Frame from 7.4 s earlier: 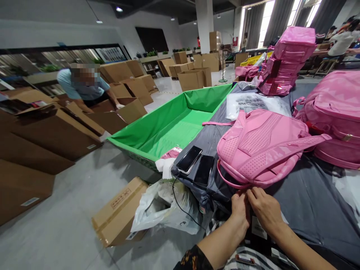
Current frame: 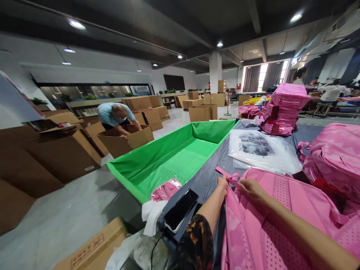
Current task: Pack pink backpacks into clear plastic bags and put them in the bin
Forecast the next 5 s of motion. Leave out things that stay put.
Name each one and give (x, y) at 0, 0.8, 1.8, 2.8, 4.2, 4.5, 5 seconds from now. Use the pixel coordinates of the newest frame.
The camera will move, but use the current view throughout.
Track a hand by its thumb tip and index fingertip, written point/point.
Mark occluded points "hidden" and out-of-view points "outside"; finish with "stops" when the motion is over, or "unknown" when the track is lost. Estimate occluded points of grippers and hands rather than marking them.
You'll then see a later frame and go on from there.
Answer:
pink backpack: (276, 225) (303, 258) (297, 246) (280, 244) outside (274, 251) (270, 229)
left hand: (227, 167)/(230, 172) (267, 166)/(260, 168) (335, 218)/(344, 220) outside (262, 199)/(255, 186) (295, 217)/(275, 191) (284, 213)/(275, 192)
right hand: (238, 181)/(239, 189) outside outside (286, 185)/(287, 177) (282, 197)/(280, 194) (276, 190)/(274, 188) (283, 190)/(282, 184)

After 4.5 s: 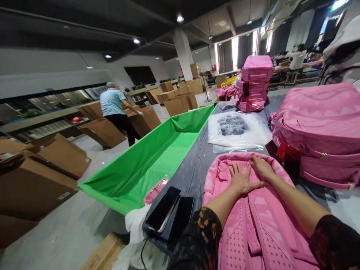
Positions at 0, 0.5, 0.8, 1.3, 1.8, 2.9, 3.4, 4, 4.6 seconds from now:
pink backpack: (250, 214) (251, 204) (255, 201) (255, 198) (257, 199) (250, 209) (248, 207) (250, 202) (247, 201)
left hand: (265, 181)/(249, 163) (257, 181)/(249, 164) (257, 181)/(250, 166) (255, 180)/(249, 166) (255, 181)/(250, 163) (268, 237)/(258, 232) (252, 219)/(251, 213) (260, 251)/(255, 213) (255, 190)/(248, 175)
right hand: (251, 162)/(250, 160) (258, 160)/(256, 155) (237, 157)/(231, 157) (231, 159)/(226, 159) (224, 154)/(222, 154) (244, 198)/(236, 189) (248, 269)/(242, 262) (252, 248)/(253, 248) (249, 183)/(247, 173)

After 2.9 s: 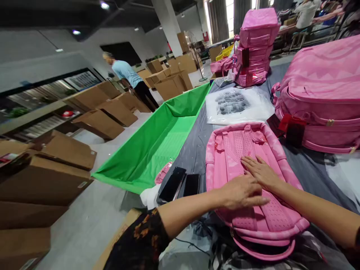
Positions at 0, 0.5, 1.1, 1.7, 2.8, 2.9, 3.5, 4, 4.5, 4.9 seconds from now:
pink backpack: (250, 180) (249, 180) (250, 177) (247, 175) (253, 173) stops
clear plastic bag: hidden hidden hidden hidden (232, 107) (232, 108) (235, 129) (234, 139) (232, 145) (232, 144)
left hand: (268, 198)/(259, 195) (254, 187)/(252, 182) (260, 209)/(256, 181) (256, 162)/(249, 149) (255, 155)/(250, 141) (255, 155)/(249, 141) (238, 148)/(241, 155) (234, 169)/(239, 168) (231, 174)/(236, 173) (238, 169)/(238, 176)
right hand: (245, 170)/(238, 163) (251, 223)/(246, 219) (254, 208)/(255, 208) (250, 157)/(248, 149) (240, 108)/(242, 111) (241, 101)/(242, 104) (249, 153)/(253, 154) (234, 173)/(240, 173) (234, 173)/(239, 170) (233, 179)/(242, 175)

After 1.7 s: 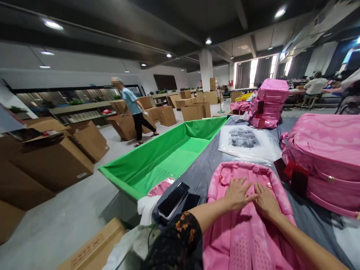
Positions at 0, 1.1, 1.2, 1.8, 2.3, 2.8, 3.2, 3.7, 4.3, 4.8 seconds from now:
pink backpack: (247, 221) (255, 221) stops
clear plastic bag: hidden (243, 144) (243, 145) (243, 163) (241, 171) (239, 176) (239, 175) (239, 173) (239, 167) (247, 152)
left hand: (259, 201)/(253, 187) (259, 194)/(255, 179) (259, 194)/(254, 179) (244, 181)/(245, 189) (237, 199)/(241, 201) (233, 204)/(237, 207) (240, 202)/(239, 211) (236, 205)/(237, 189) (193, 179)/(194, 176) (207, 149)/(209, 152)
right hand: (253, 195)/(252, 187) (249, 146)/(251, 149) (251, 141)/(252, 144) (253, 190)/(257, 192) (236, 205)/(242, 208) (236, 205)/(241, 205) (234, 211)/(244, 210) (239, 181)/(241, 181) (275, 173)/(275, 172) (281, 148)/(288, 156)

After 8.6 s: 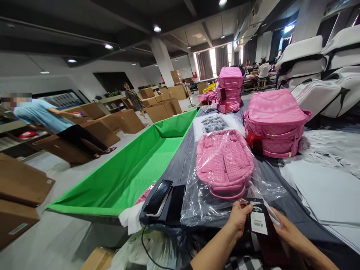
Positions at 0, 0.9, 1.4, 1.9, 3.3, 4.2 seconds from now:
black hang tag with barcode label: (260, 224) (264, 222) (260, 213) (270, 225) hidden hidden
left hand: (255, 204)/(248, 203) (268, 219)/(261, 227) (273, 228)/(260, 226) (265, 214)/(274, 214) (262, 173)/(262, 163) (240, 244)/(248, 234)
right hand: (267, 222)/(261, 214) (279, 219)/(280, 226) unknown

